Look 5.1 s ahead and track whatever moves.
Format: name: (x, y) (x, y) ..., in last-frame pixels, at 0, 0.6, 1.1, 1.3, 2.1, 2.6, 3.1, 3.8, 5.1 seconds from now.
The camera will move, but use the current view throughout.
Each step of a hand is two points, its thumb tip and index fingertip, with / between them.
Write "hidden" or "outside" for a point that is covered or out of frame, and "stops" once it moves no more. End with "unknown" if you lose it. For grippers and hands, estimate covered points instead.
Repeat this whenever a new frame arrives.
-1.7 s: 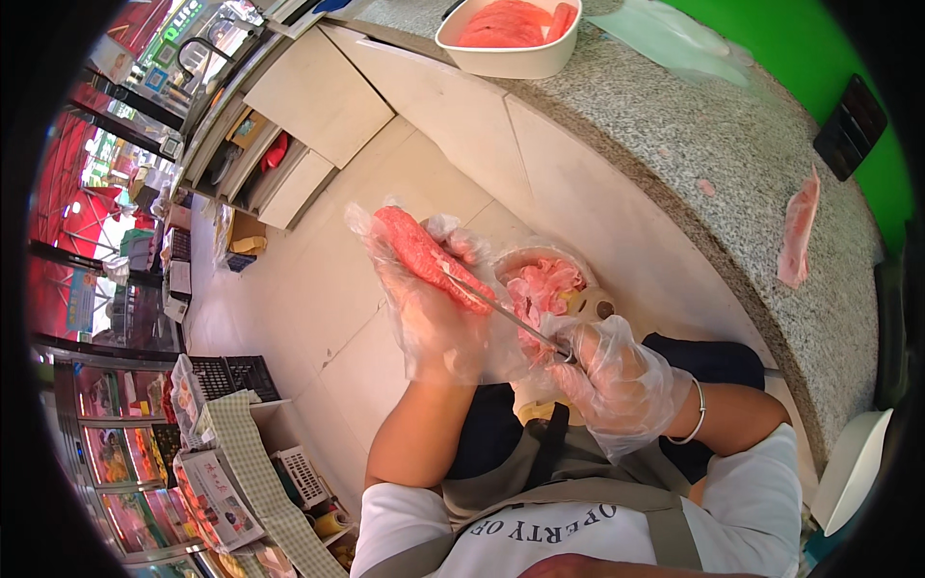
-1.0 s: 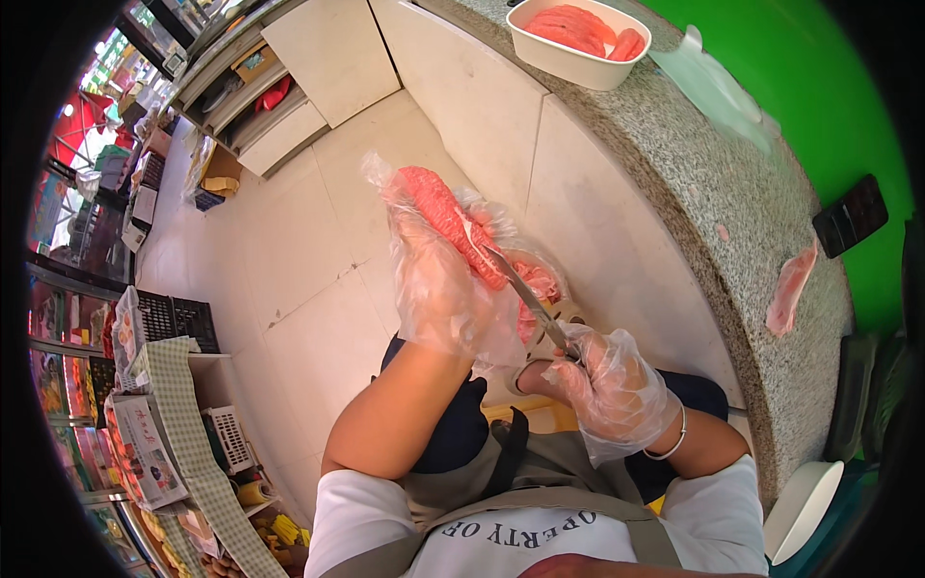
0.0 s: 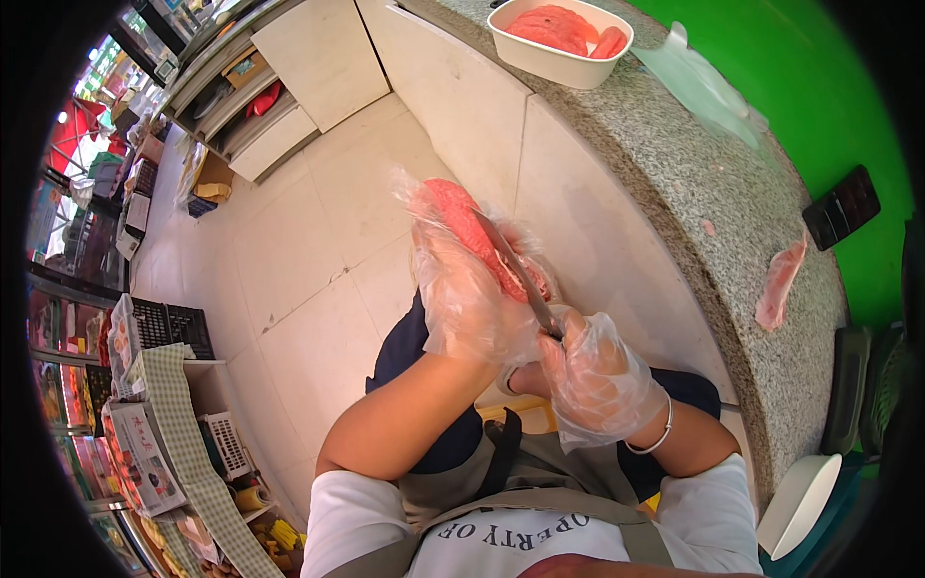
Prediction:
peeled pink pomelo segment: (471, 234) (449, 230) (459, 237) (471, 239) (475, 245) (486, 240) (467, 237) (474, 240) (494, 246)
knife with wooden handle: (530, 290) (514, 308) (507, 312) (503, 307) (485, 288) (469, 295) (478, 292) (512, 295) (569, 281)
left hand: (411, 193)/(473, 208) (373, 200)/(439, 202) (388, 201)/(453, 206) (398, 204)/(460, 208) (428, 206)/(468, 205) (465, 226)/(477, 210) (492, 233)/(447, 187) (401, 194)/(465, 210) (441, 197)/(489, 209)
right hand: (531, 376)/(543, 339) (545, 356)/(546, 338) (544, 359)/(551, 351) (543, 355)/(550, 341) (543, 348)/(547, 339) (530, 372)/(528, 330) (531, 357)/(541, 322) (541, 352)/(552, 337) (558, 362)/(556, 336)

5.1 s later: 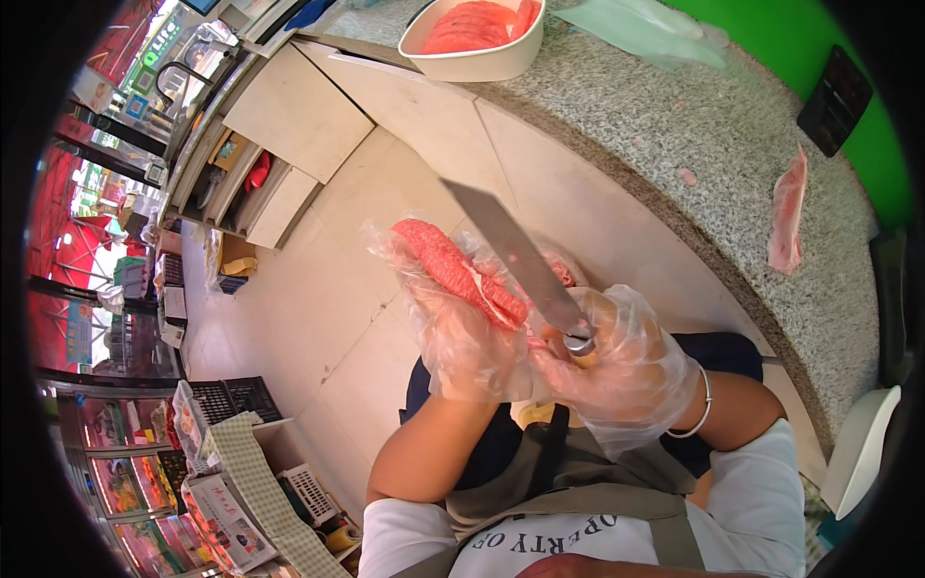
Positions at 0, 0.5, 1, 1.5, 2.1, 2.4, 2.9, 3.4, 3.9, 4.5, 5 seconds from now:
peeled pink pomelo segment: (455, 273) (457, 275) (452, 275) (456, 273) (464, 279) (467, 279) (485, 276) (447, 270) (415, 276) stops
knife with wooden handle: (541, 285) (541, 277) (537, 287) (537, 287) (534, 292) (546, 289) (609, 251) (544, 242) (491, 306) stops
left hand: (389, 246)/(443, 238) (385, 263)/(443, 245) (379, 260)/(430, 250) (382, 261)/(450, 242) (420, 281)/(458, 266) (428, 284)/(458, 253) (451, 260)/(453, 232) (364, 240)/(437, 199) (351, 251)/(399, 228) (357, 268)/(415, 236) (360, 266)/(417, 236)
right hand: (551, 367)/(538, 344) (544, 367)/(530, 331) (540, 335)/(527, 294) (534, 341)/(526, 321) (549, 365)/(527, 336) (538, 355)/(525, 337) (558, 338)/(544, 309) (561, 364)/(559, 301) (529, 373)/(528, 354) (528, 367)/(528, 358) (532, 376)/(532, 353)

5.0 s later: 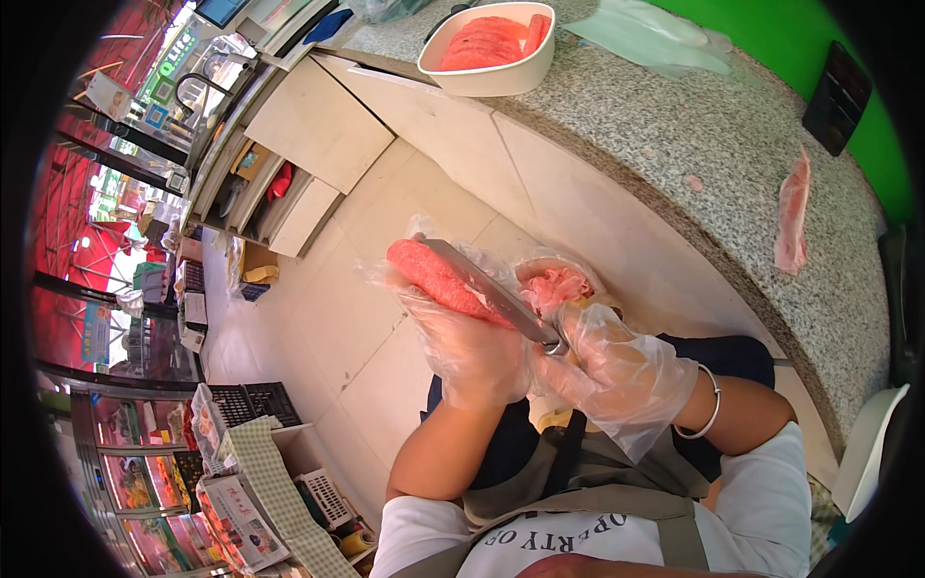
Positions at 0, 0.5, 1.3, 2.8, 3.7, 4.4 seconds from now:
peeled pink pomelo segment: (442, 283) (422, 290) (421, 288) (446, 291) (459, 293) (449, 290)
knife with wooden handle: (512, 308) (495, 321) (506, 319) (475, 331) (483, 310) (502, 286)
left hand: (389, 269)/(442, 242) (369, 268)/(401, 246) (370, 264)/(402, 244) (405, 274)/(426, 243) (395, 282)/(432, 249) (393, 261)/(437, 248)
right hand: (549, 376)/(550, 354) (545, 373)/(544, 362) (562, 386)/(572, 365) (554, 381)/(553, 358) (548, 374)/(545, 349) (554, 357)/(564, 325)

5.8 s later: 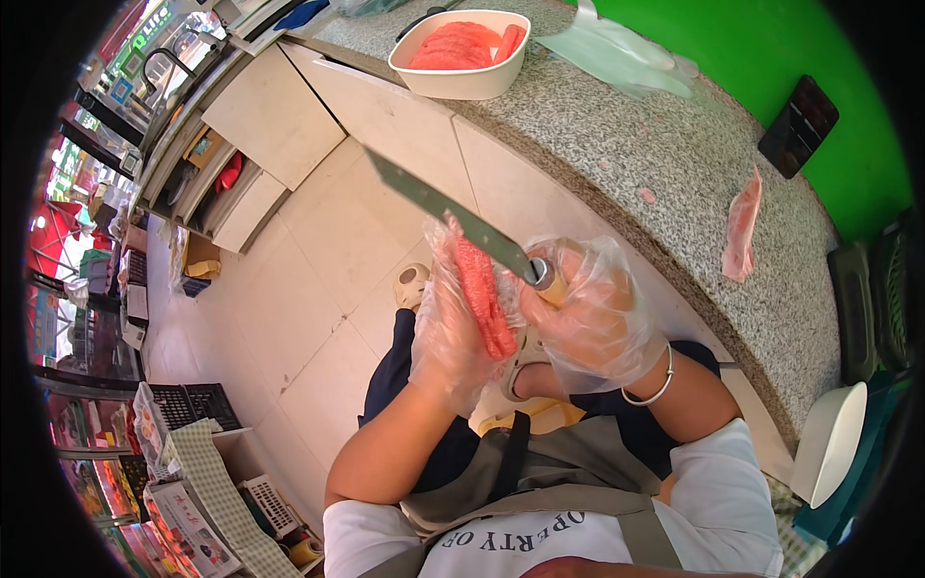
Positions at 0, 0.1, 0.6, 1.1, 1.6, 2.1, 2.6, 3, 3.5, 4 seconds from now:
peeled pink pomelo segment: (480, 293) (477, 293) (358, 293) (412, 291) (396, 278) (392, 262) (394, 213) (496, 19) (489, 28) (483, 37)
knife with wooden handle: (486, 237) (506, 219) (489, 281) (622, 73) (603, 110) (607, 118) stops
left hand: (429, 241)/(476, 231) (423, 241)/(482, 236) (325, 247)/(374, 227) (369, 241)/(418, 244) (344, 246)/(396, 241) (355, 240)/(406, 216) (338, 241)/(369, 221) (352, 253)/(383, 234) (348, 260)/(388, 243) (360, 255)/(395, 244)
right hand: (526, 333)/(518, 282) (533, 309)/(523, 280) (499, 314)/(496, 288) (642, 129)/(655, 117) (617, 139)/(633, 111) (401, 249)/(415, 211) (415, 180)/(433, 163) (509, 37)/(520, 27) (484, 43)/(501, 28) (504, 8)/(508, 12)

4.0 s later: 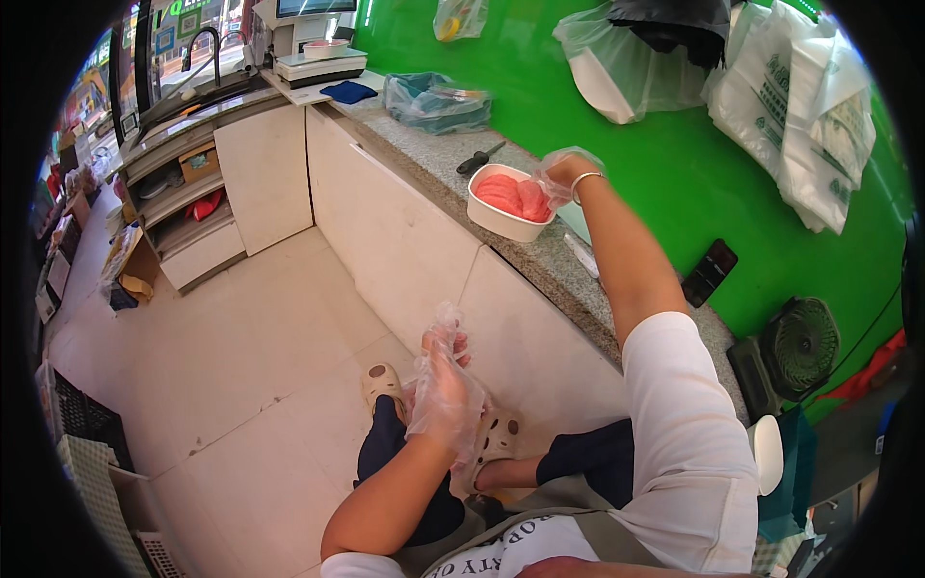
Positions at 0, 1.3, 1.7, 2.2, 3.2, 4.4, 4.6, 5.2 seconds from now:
knife with wooden handle: (584, 256) (584, 256) (584, 256) (584, 256) (593, 267) (518, 422) (530, 401) (516, 423)
pomelo segment with pale membrane: (676, 326) (676, 326) (668, 322) (519, 345) (501, 359) (507, 365) (510, 356) (515, 364)
left hand: (441, 324)/(453, 326) (494, 362)/(484, 344) (533, 378)/(536, 369) (521, 346)/(495, 319) (485, 337)/(498, 343) (533, 386)/(494, 344) (528, 388)/(496, 336) (524, 397)/(505, 357)
right hand: (537, 176)/(536, 179) (596, 329)/(606, 305) (662, 339)/(662, 324) (546, 380)/(536, 350) (602, 287)/(605, 275) (543, 442)/(543, 392) (558, 429)/(549, 384) (541, 448)/(538, 394)

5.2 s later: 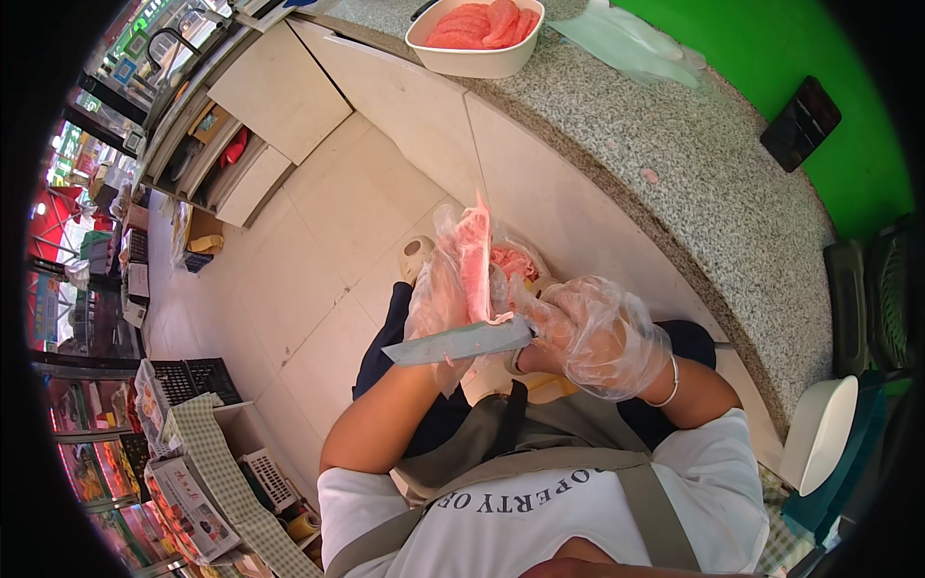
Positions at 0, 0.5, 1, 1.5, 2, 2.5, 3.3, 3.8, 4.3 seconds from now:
knife with wooden handle: (481, 338) (500, 313) (497, 306) (514, 288) (537, 257) (495, 311) (526, 255) (528, 258) (553, 223)
pomelo segment with pale membrane: (474, 260) (472, 272) (493, 286) (485, 297) (492, 303) (492, 287) (494, 294) (509, 298) (493, 307)
left hand: (499, 300)/(488, 241) (511, 300)/(479, 230) (517, 313)/(502, 242) (500, 298)/(497, 235) (518, 309)/(512, 254) (509, 308)/(492, 255) (498, 317)/(498, 265) (497, 287)/(484, 263) (515, 320)/(520, 268)
right hand: (534, 364)/(520, 296) (559, 346)/(537, 280) (559, 346)/(537, 271) (551, 359)/(559, 262) (564, 341)/(566, 260) (554, 335)/(537, 281) (535, 314)/(549, 248) (533, 296)/(534, 275) (560, 256)/(570, 242)

